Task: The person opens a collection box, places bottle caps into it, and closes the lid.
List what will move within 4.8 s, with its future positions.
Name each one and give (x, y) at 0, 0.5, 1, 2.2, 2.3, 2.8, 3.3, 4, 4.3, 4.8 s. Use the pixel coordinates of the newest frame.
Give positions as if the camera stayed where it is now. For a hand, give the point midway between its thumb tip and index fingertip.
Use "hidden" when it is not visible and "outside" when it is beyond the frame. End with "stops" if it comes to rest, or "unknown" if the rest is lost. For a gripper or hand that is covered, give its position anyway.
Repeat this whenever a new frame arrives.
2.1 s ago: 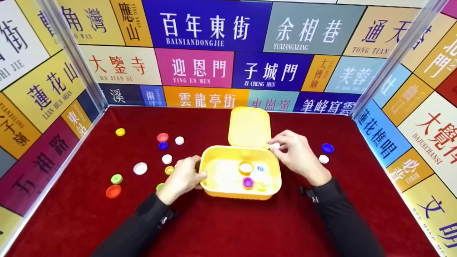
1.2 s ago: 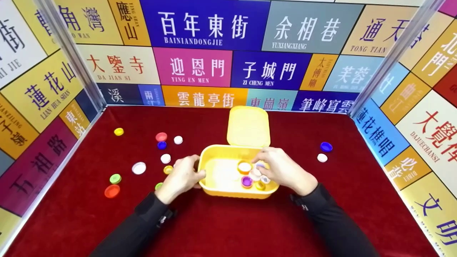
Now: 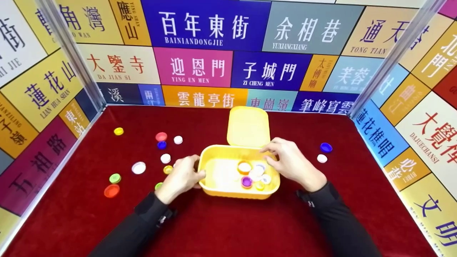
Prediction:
blue bottle cap: (326, 148) (326, 148) hidden (316, 147) (314, 146) (301, 140) (274, 148) (243, 180) stops
right hand: (266, 152) (278, 142) (309, 134) (314, 143) (313, 142) (298, 136) (272, 145) (248, 174) (250, 170) (254, 165)

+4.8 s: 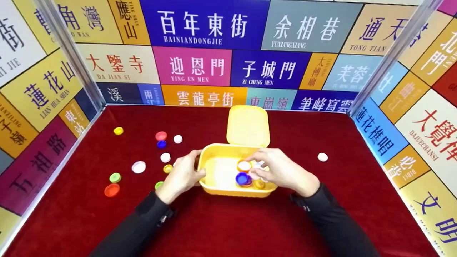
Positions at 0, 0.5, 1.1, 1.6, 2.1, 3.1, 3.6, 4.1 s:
small white bottle cap: (323, 157) (323, 157) hidden hidden (318, 155) (286, 151) (254, 174) (256, 185)
right hand: (253, 163) (270, 148) (292, 141) (314, 147) (318, 151) (284, 147) (258, 167) (256, 172)

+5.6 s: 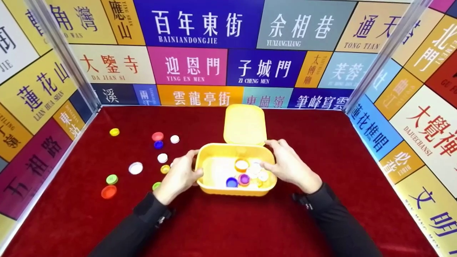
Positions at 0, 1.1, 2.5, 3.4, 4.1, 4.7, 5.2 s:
small white bottle cap: (162, 158) (162, 158) (165, 157) (168, 152) (208, 172) (209, 178) (208, 177)
left hand: (206, 157) (205, 157) (176, 150) (178, 148) (218, 168) (220, 168) (214, 159)
right hand: (268, 149) (270, 162) stops

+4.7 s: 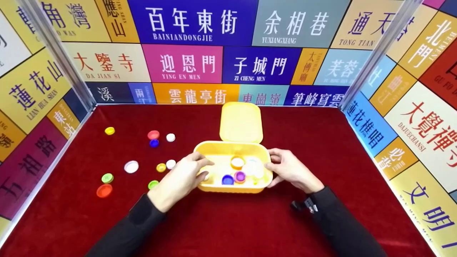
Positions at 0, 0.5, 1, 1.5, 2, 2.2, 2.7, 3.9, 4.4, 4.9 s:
small white bottle cap: (171, 164) (171, 164) (171, 164) (171, 164) (171, 162) (173, 156) (198, 160) (216, 180) stops
left hand: (215, 165) (210, 157) (190, 147) (182, 160) (181, 158) (182, 153) (208, 157) (217, 166) (213, 160) (192, 144)

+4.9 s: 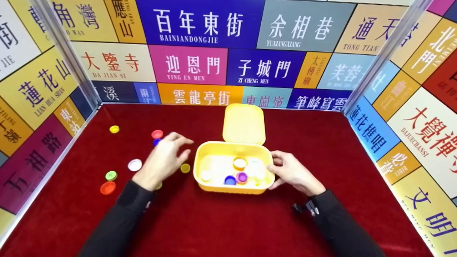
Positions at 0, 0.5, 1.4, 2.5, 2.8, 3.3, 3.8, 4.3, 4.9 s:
yellow bottle cap: (186, 168) (186, 168) (184, 160) (210, 172) (215, 172) stops
left hand: (196, 144) (194, 162) (196, 158) (219, 167) (218, 166) (212, 158) (179, 145) (153, 157) (147, 162)

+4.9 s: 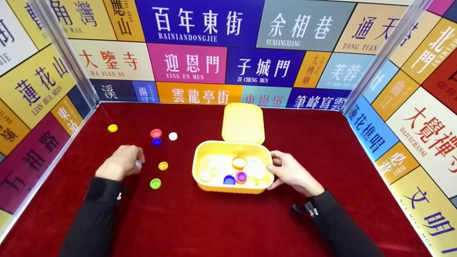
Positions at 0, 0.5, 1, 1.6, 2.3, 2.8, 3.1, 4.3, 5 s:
large white bottle cap: (137, 164) (141, 160) (169, 148) (203, 167) (210, 174) stops
left hand: (145, 161) (149, 156) (181, 146) (213, 164) (219, 167) (217, 163) (213, 157) (187, 133) (184, 138)

